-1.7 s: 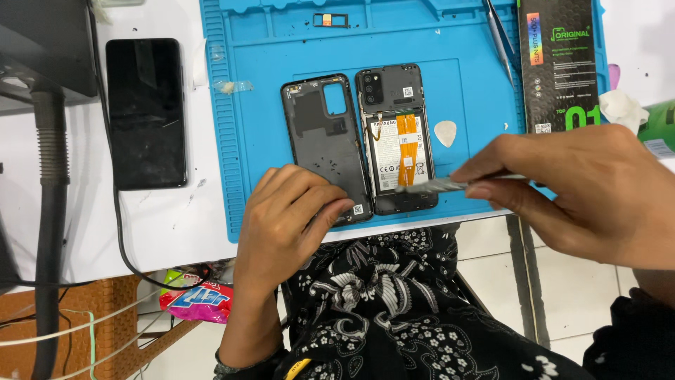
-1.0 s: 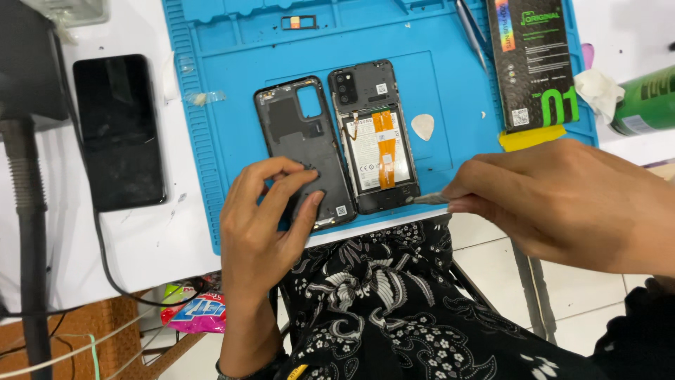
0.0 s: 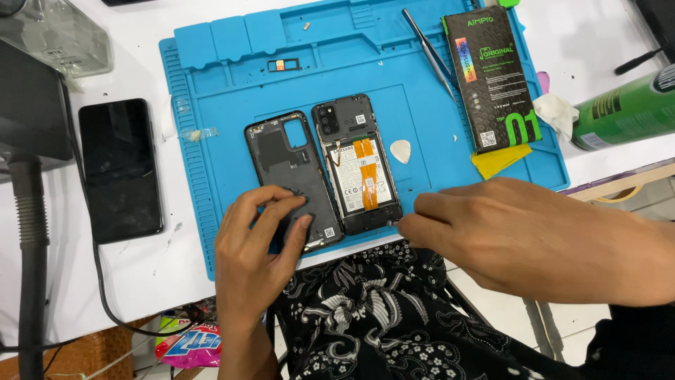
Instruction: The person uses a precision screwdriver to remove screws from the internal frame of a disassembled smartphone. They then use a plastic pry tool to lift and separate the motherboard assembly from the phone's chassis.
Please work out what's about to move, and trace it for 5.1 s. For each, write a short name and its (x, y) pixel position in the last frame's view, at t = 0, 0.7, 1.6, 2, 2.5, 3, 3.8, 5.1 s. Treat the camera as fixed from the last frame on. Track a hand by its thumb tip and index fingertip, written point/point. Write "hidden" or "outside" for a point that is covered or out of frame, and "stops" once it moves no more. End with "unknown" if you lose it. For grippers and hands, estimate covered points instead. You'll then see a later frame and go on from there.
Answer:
silver precision screwdriver: (393, 223) hidden (407, 224) (382, 211) (394, 224) (387, 222) (380, 225) (353, 231)
left hand: (305, 215)/(301, 202) (292, 213)/(300, 196) (300, 218)/(300, 205) (311, 230)/(306, 232) (274, 228)/(292, 218) (280, 222)/(293, 215) (289, 219)/(294, 215) (317, 243)/(312, 228)
right hand: (466, 231)/(429, 241) (412, 282)/(397, 220) (449, 233)/(417, 217) (396, 218)/(376, 208) (427, 228)/(408, 219) (410, 231)/(419, 220) (441, 233)/(418, 234) (388, 240)/(358, 222)

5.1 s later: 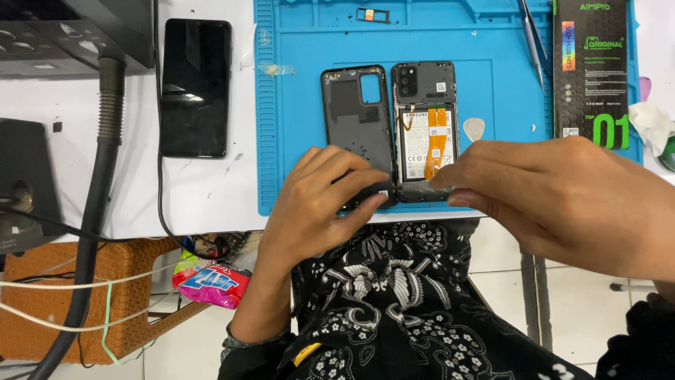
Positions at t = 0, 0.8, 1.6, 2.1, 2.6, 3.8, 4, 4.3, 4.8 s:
silver precision screwdriver: (430, 189) (473, 186) hidden hidden hidden hidden (429, 191) (434, 185) (505, 151)
left hand: (387, 194)/(384, 180) (363, 165)/(378, 150) (368, 168)/(374, 150) (367, 170)/(373, 151) (368, 169)/(374, 152) (368, 170)/(373, 152) (367, 173)/(372, 154) (380, 187)/(381, 172) (376, 178)/(378, 174)
right hand: (467, 204)/(438, 181) (492, 207)/(472, 212) (459, 203)/(452, 210) (431, 215)/(462, 207) (524, 198)/(434, 196) (453, 233)/(444, 191) (501, 199)/(443, 194) (471, 198)/(431, 181) (518, 178)/(480, 158)

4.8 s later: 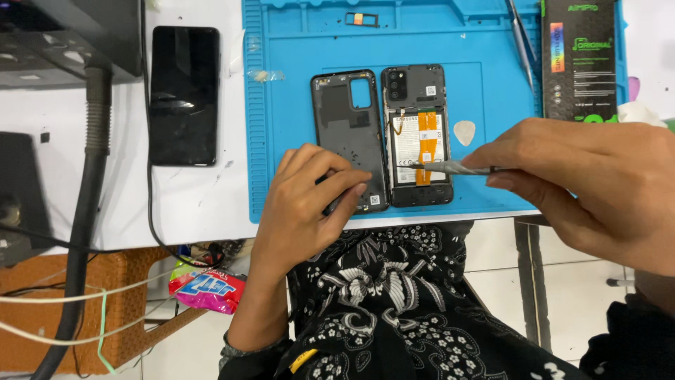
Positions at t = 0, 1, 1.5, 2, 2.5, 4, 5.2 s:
silver precision screwdriver: (469, 168) (514, 122) (519, 114) stops
guitar-pick pry tool: (464, 131) (464, 131) (466, 130) (469, 140) (483, 190) hidden (467, 179)
left hand: (364, 183)/(367, 179) (365, 177)/(367, 171) (342, 168)/(366, 159) (358, 169)/(367, 160) (366, 181)/(364, 169) (421, 198)/(419, 183) (421, 196)/(419, 183)
right hand: (503, 182)/(466, 162) (521, 137)/(528, 138) (481, 138)/(484, 124) (469, 144)/(481, 138) (476, 190)/(483, 189) (481, 195)/(478, 193) (461, 176)/(490, 215)

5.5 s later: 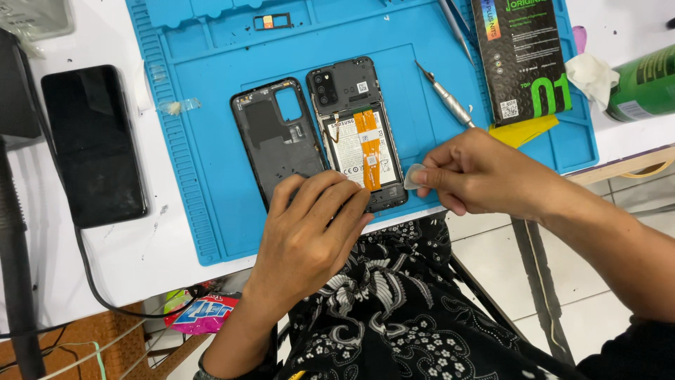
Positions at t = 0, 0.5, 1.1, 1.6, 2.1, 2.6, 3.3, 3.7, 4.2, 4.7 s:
guitar-pick pry tool: (415, 177) (409, 171) (405, 172) (404, 176) (399, 175) (399, 169) (445, 167) stops
dark metal tweezers: (457, 25) (457, 25) (457, 25) (457, 25) (457, 25) (457, 25) (457, 25) outside outside (477, 180)
right hand: (409, 175)/(422, 204) (413, 175)/(426, 183) (409, 175)/(428, 187) (412, 176)/(441, 184) (407, 178)/(438, 182) (398, 171)/(446, 174) (481, 127)/(469, 129) (472, 25)/outside outside (467, 205)/(477, 203)

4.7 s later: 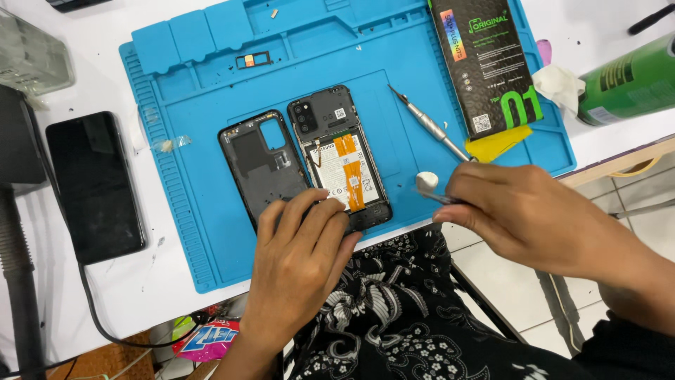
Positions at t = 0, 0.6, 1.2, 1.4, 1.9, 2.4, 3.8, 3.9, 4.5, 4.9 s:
dark metal tweezers: (441, 198) (393, 202) hidden hidden hidden hidden (387, 201) (391, 200) (402, 199) (403, 196)
small black speaker cover: (369, 216) (369, 216) (369, 216) (369, 216) (369, 216) (369, 216) (366, 206) (364, 200) (238, 173) (247, 174)
left hand: (355, 230)/(342, 223) (364, 230)/(347, 213) (361, 230)/(347, 216) (363, 229)/(347, 216) (364, 227)/(346, 216) (363, 225)/(346, 217) (348, 213)/(342, 217) (349, 213)/(343, 209) (238, 190)/(227, 174) (253, 190)/(240, 193)
right hand: (442, 219)/(454, 216) (432, 219)/(400, 198) (441, 222)/(397, 197) (431, 218)/(398, 198) (448, 213)/(399, 197) (442, 212)/(406, 198) (424, 197)/(395, 191) (427, 197)/(397, 189) (419, 199)/(399, 180) (423, 195)/(405, 179)

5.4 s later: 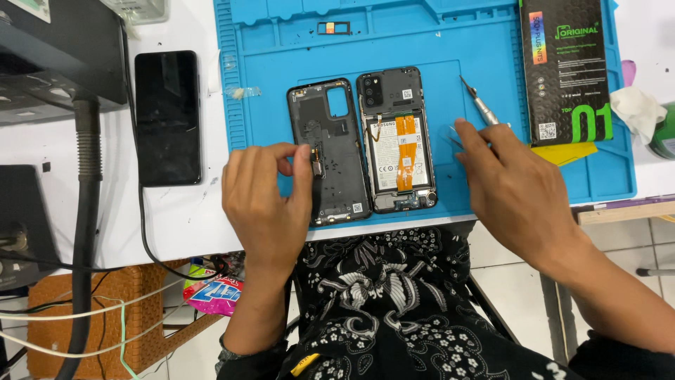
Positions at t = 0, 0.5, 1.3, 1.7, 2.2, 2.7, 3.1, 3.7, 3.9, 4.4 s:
dark metal tweezers: (457, 141) (446, 135) (454, 138) (478, 135) (453, 123) (464, 132) (464, 137) hidden hidden hidden
small black speaker cover: (315, 165) (312, 159) (309, 141) hidden hidden hidden hidden hidden hidden hidden
left hand: (304, 146)/(297, 159) (306, 166)/(312, 163) (323, 165)/(326, 155) (381, 125)/(383, 96) (399, 122)/(392, 74) (397, 124)/(390, 74) (397, 124)/(391, 73) (398, 124)/(391, 73) (399, 122)/(392, 74) (400, 122)/(398, 71)
right hand: (465, 152)/(459, 122) (447, 150)/(438, 160) (462, 151)/(481, 164) (474, 140)/(484, 128) (454, 133)/(425, 103) (453, 128)/(426, 103) (454, 132)/(427, 106) (448, 134)/(425, 99) (448, 133)/(426, 101) (446, 135)/(428, 105)

